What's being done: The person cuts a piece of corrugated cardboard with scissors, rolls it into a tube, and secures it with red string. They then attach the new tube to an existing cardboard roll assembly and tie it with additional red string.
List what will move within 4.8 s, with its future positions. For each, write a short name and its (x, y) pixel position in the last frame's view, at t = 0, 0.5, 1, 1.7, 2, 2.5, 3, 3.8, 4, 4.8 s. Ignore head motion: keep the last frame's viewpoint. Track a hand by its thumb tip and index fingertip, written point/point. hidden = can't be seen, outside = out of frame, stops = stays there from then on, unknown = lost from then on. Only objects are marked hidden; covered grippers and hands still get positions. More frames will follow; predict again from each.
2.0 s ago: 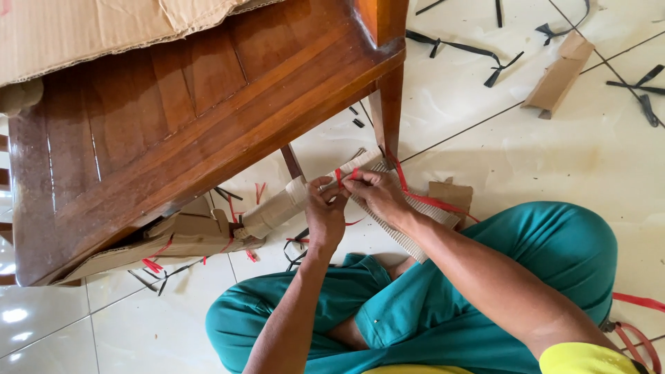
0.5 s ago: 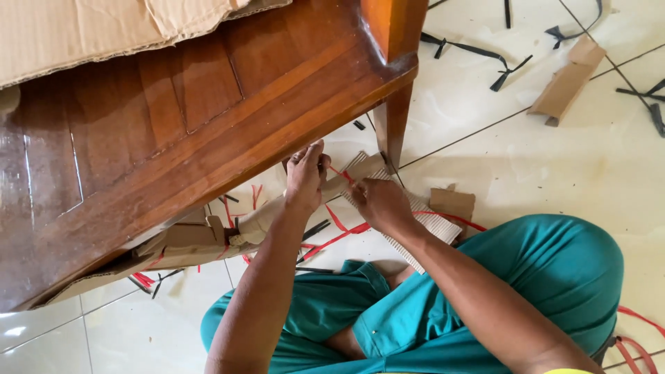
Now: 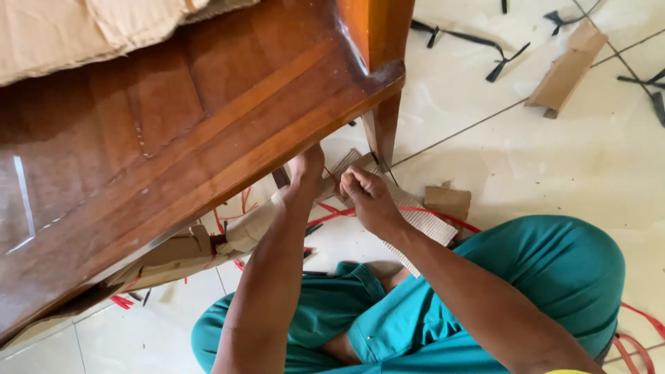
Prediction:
long red plastic string: (338, 213) (327, 220) (333, 202) (355, 185) (364, 186) (360, 161) (355, 165) (349, 192) (347, 213) (344, 215)
left hand: (322, 145)/(316, 146) (315, 130)/(313, 135) (300, 182)/(275, 153) (344, 185)/(348, 183) (340, 175)/(341, 182) (337, 172)/(340, 184) (336, 179)/(341, 185) (341, 196)/(347, 189) (338, 198)/(343, 191) (336, 196)/(339, 190)
right hand: (344, 177)/(345, 197) (360, 183)/(359, 203) (358, 185)/(354, 199) (360, 180)/(356, 183) (332, 206)/(363, 183) (353, 192)/(350, 182) (336, 184)/(337, 185) (342, 178)/(350, 180) (340, 180)/(349, 182) (343, 189)/(343, 181)

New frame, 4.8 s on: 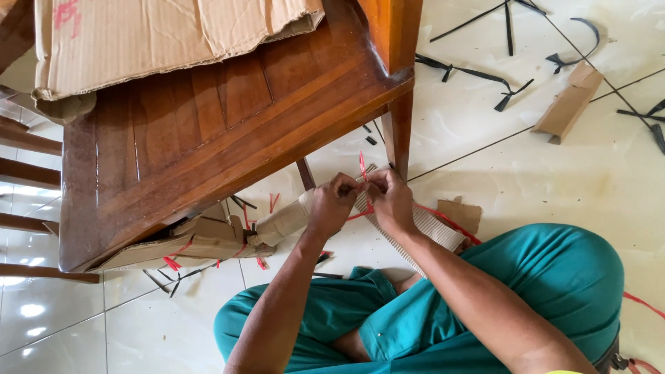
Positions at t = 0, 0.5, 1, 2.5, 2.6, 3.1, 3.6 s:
long red plastic string: (364, 208) (359, 202) (358, 203) (399, 226) (391, 245) (372, 267) (377, 250)
left hand: (358, 191)/(361, 186) (347, 183)/(344, 177) (351, 190)/(353, 185) (335, 192)/(339, 200) (345, 207)/(347, 214) (349, 200)/(367, 205) (326, 257)/(313, 243)
right hand: (364, 185)/(364, 178) (360, 192)/(354, 190) (361, 188)/(358, 188) (382, 255)/(380, 260) (367, 273)/(366, 274) (374, 290)/(391, 276) (373, 247)/(371, 246)

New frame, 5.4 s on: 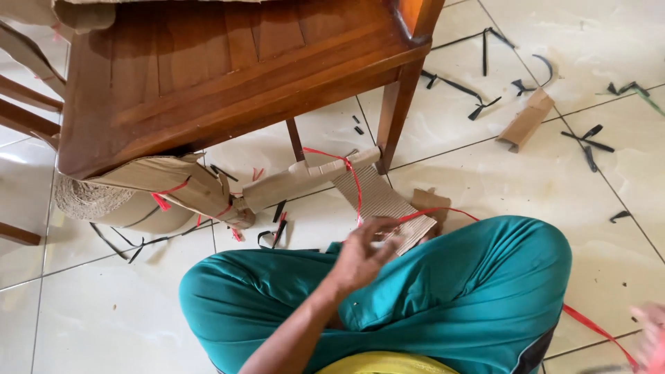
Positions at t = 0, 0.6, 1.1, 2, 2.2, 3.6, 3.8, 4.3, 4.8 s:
red-handled scissors: hidden (428, 241) (436, 226) (364, 190) (367, 198) (360, 256) stops
long red plastic string: (403, 219) (403, 219) (381, 224) (352, 228) (360, 229) (353, 238) (348, 229) (345, 230) (350, 241)
left hand: (398, 246)/(399, 220) (427, 233)/(429, 215) (370, 167)/(343, 145) (339, 184)/(346, 190) (341, 198)/(349, 202) (279, 186)/(279, 187) (291, 189)/(291, 192) (290, 180)/(299, 191) (281, 183)/(278, 196)

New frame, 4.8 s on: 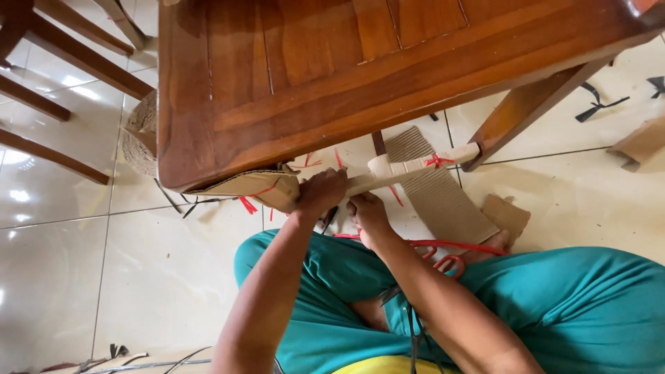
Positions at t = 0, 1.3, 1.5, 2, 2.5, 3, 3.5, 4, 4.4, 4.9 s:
long red plastic string: (409, 242) (360, 227) (358, 238) (338, 209) (355, 246) (352, 243) (356, 244) (350, 249) (342, 218) (342, 219)
left hand: (345, 169)/(338, 180) (348, 201)/(356, 208) (344, 207)/(349, 212) (352, 215)/(355, 217) (346, 212)/(351, 210) (336, 209)/(337, 207) (341, 209)/(336, 194) (321, 199)/(318, 204) (323, 148)/(326, 171) (323, 159)/(327, 176)
right hand: (354, 196)/(351, 200) (364, 248)/(362, 234) (366, 232)/(365, 229) (350, 193)/(349, 195) (361, 224)/(339, 198) (363, 215)/(343, 204) (347, 199)/(341, 199) (372, 199)/(367, 205) (353, 200)/(345, 206) (359, 212)/(351, 218)

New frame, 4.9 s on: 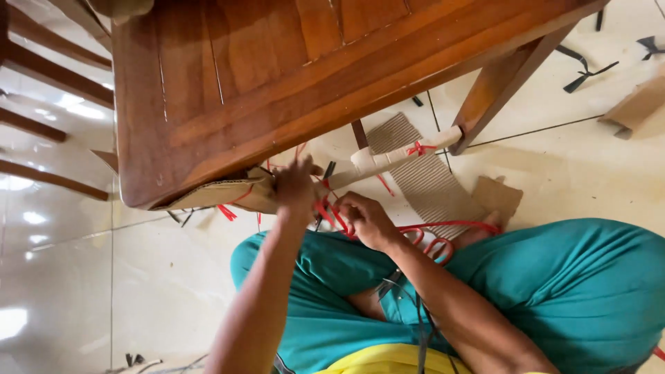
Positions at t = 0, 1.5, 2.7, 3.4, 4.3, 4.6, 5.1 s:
red-handled scissors: (418, 256) (418, 256) (418, 256) (418, 256) (410, 263) (425, 230) (430, 164)
long red plastic string: (332, 214) (351, 234) (357, 221) (380, 207) (366, 212) (365, 213) (379, 204)
wooden chair: (312, 60) (312, 60) (312, 60) (263, 76) (300, 9) stops
left hand: (306, 156)/(311, 173) (331, 200)/(340, 204) (334, 223)/(336, 213) (307, 152)/(318, 164) (316, 182)/(325, 184) (313, 183)/(323, 185) (358, 184)/(356, 178)
right hand: (345, 206)/(338, 213) (336, 199)/(319, 189) (316, 156)/(319, 160) (459, 95)/(473, 93) (433, 261)/(404, 251) (447, 241)/(421, 226) (423, 195)/(427, 165)

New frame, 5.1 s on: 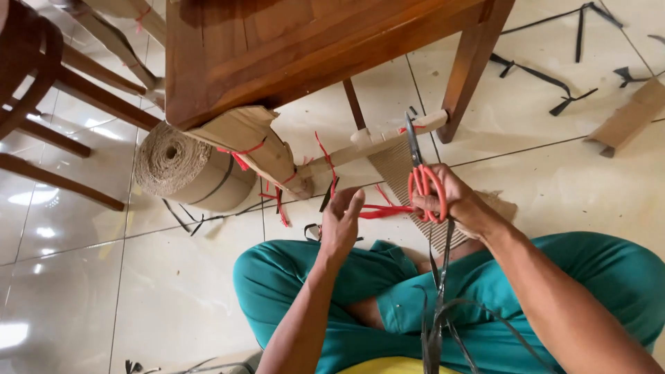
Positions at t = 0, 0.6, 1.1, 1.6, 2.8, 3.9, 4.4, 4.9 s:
red-handled scissors: (422, 175) (412, 200) (376, 195) (363, 190) (407, 253) stops
long red plastic string: (376, 211) (372, 203) (359, 219) (361, 225) (410, 226) stops
corrugated cardboard strip: (410, 187) (410, 187) (410, 187) (410, 187) (410, 187) (540, 123) (489, 98) (444, 89)
wooden chair: (312, 31) (312, 31) (312, 31) (312, 31) (293, 45) (276, 27) (281, 15) (281, 15)
left hand: (357, 192)/(356, 188) (327, 156)/(330, 159) (325, 180)/(328, 184) (326, 181)/(326, 193) (301, 173)/(251, 175) (235, 124)/(196, 114) (357, 141)/(335, 113) (432, 79)/(434, 79)
right hand: (415, 201)/(420, 175) (401, 207)/(399, 198) (370, 198)/(365, 199) (360, 191)/(352, 191) (419, 183)/(437, 163) (550, 135)/(551, 112) (527, 106)/(529, 84) (441, 135)/(463, 98)

